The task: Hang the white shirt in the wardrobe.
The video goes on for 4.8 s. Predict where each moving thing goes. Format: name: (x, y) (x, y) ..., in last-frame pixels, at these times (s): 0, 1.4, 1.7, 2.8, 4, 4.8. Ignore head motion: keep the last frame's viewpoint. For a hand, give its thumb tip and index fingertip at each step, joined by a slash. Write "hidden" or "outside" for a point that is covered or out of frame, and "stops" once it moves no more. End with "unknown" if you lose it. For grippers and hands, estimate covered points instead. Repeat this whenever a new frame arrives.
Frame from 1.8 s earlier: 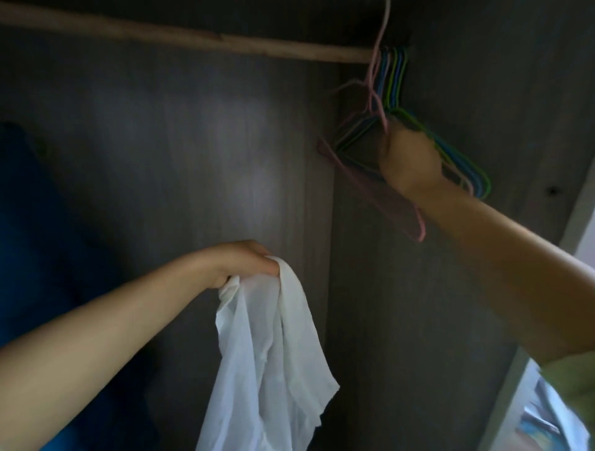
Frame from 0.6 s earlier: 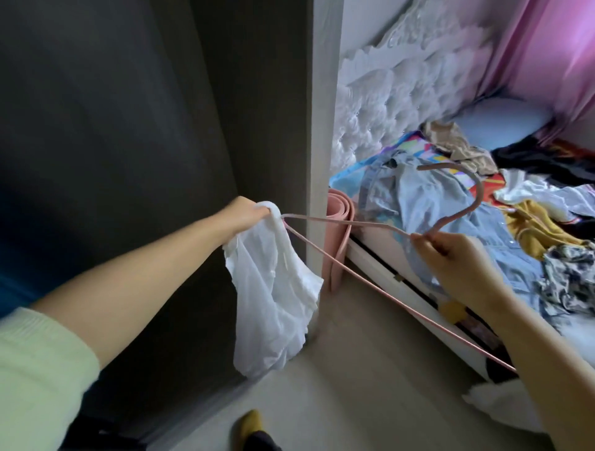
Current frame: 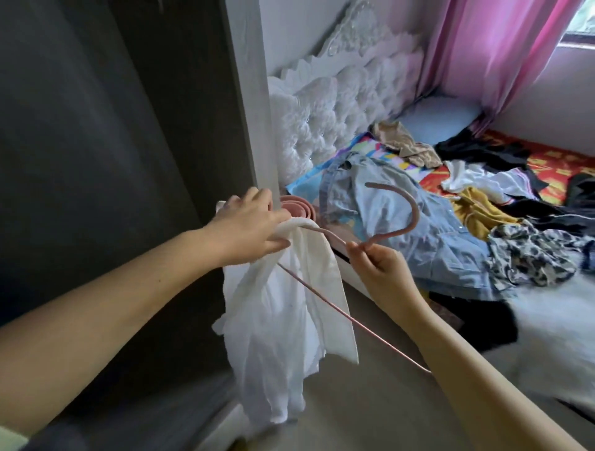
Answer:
white shirt: (274, 321) (276, 287) (294, 284) (267, 223) (207, 237) outside
pink hanger: (349, 274) (309, 229) (316, 217) (222, 114) (183, 148) outside
left hand: (291, 235)/(287, 221) (240, 202)/(234, 196) (255, 186)/(254, 179) (109, 109)/(104, 110) (81, 126)/(99, 158) outside
right hand: (345, 242)/(358, 273) (409, 240)/(397, 234) (377, 242)/(378, 244) (334, 103)/(343, 121) (251, 122)/(249, 110) outside

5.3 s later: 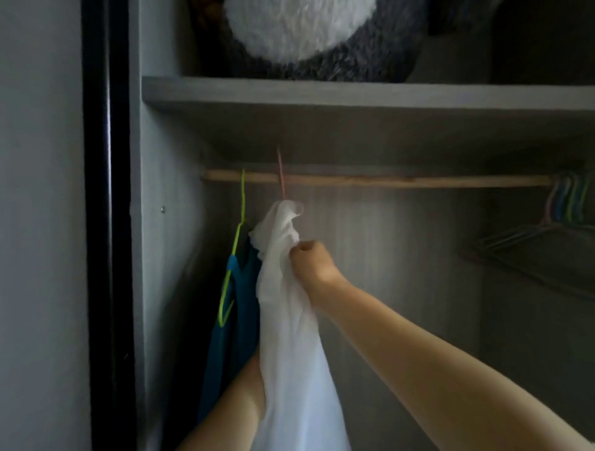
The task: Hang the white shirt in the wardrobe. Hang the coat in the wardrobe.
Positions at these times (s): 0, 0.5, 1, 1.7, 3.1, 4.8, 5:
white shirt: (293, 344) (268, 393) (237, 356) stops
pink hanger: (284, 209) (266, 234) hidden hidden hidden hidden hidden
left hand: (298, 412)/(302, 413) (241, 315)/(256, 314) outside unknown
right hand: (296, 255)/(285, 260) (323, 309)/(321, 300) outside unknown

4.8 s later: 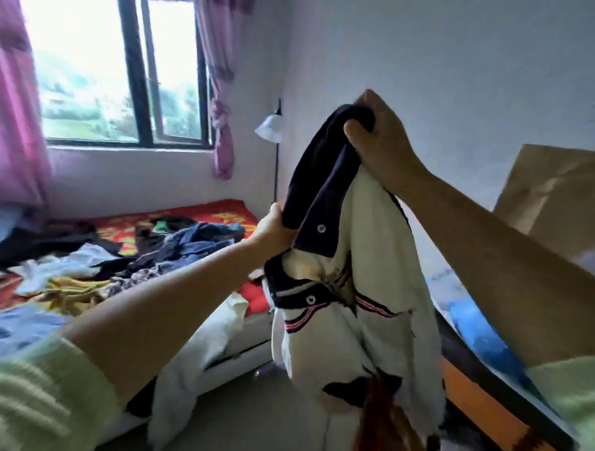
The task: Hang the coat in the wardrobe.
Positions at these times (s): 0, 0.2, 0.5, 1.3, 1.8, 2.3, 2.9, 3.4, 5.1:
white coat with navy collar: (349, 279) (239, 286) (42, 384) hidden hidden hidden hidden hidden outside
right hand: (346, 124)/(354, 123) (262, 166)/(272, 169) (188, 251)/(194, 247) unknown

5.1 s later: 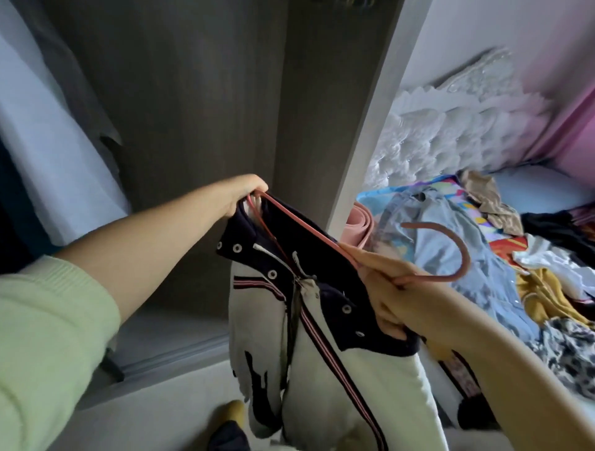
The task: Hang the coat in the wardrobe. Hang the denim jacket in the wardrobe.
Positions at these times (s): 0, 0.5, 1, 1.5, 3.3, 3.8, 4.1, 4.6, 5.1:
white coat with navy collar: (316, 339) (321, 358) (306, 371) (312, 352) (62, 12) (73, 66) outside outside (82, 13)
pink hanger: (339, 260) (342, 308) (332, 359) (321, 358) outside outside outside outside outside
left hand: (260, 198)/(255, 201) (279, 231)/(275, 233) (313, 249)/(327, 252) (335, 244)/(337, 252) unknown
right hand: (398, 271)/(366, 251) (360, 311)/(342, 307) (324, 307)/(301, 317) (310, 295)/(311, 305) outside outside outside outside outside

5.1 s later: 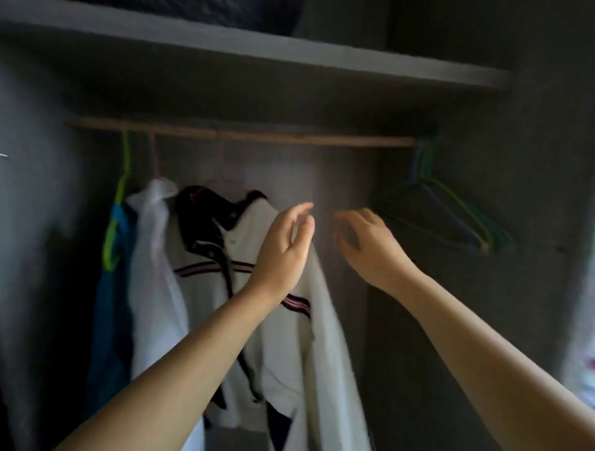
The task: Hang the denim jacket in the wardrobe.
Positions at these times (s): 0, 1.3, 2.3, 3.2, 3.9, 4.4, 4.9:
left hand: (310, 215)/(314, 202) outside outside outside outside outside outside
right hand: (336, 233)/(333, 210) outside outside outside outside outside outside

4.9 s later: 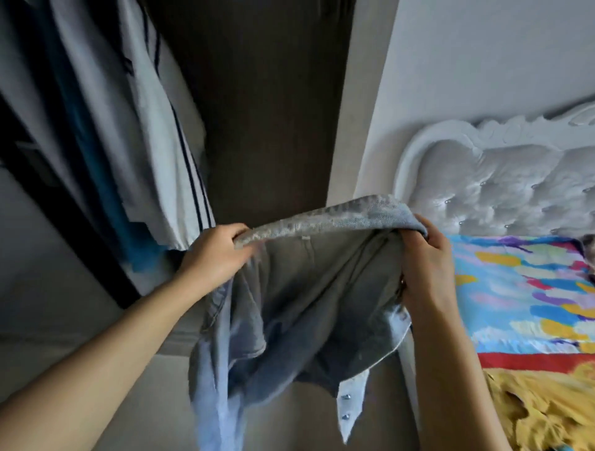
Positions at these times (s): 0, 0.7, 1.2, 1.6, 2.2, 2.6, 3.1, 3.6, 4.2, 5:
light blue denim jacket: (297, 298) (226, 219) (204, 184) (203, 177) (194, 203) (183, 232) (172, 244) (171, 256) (192, 254) (218, 218)
blue hanger: hidden outside outside outside (216, 146) (193, 197) (152, 207) (116, 186) (174, 195) (141, 110)
left hand: (257, 240)/(253, 250) (152, 125)/(157, 126) (171, 64)/(170, 71) (178, 63)/(191, 77) (170, 107)/(171, 105) (167, 148)/(172, 148) (153, 185)/(164, 178) (130, 170)/(129, 164) (112, 159)/(103, 162) (143, 119)/(126, 132)
right hand: (398, 227)/(383, 220) (255, 195)/(254, 198) outside outside (241, 117)/(234, 126) (215, 187)/(203, 194) (179, 189)/(165, 189) (143, 228)/(152, 219) (281, 243)/(280, 230) (208, 132)/(230, 141)

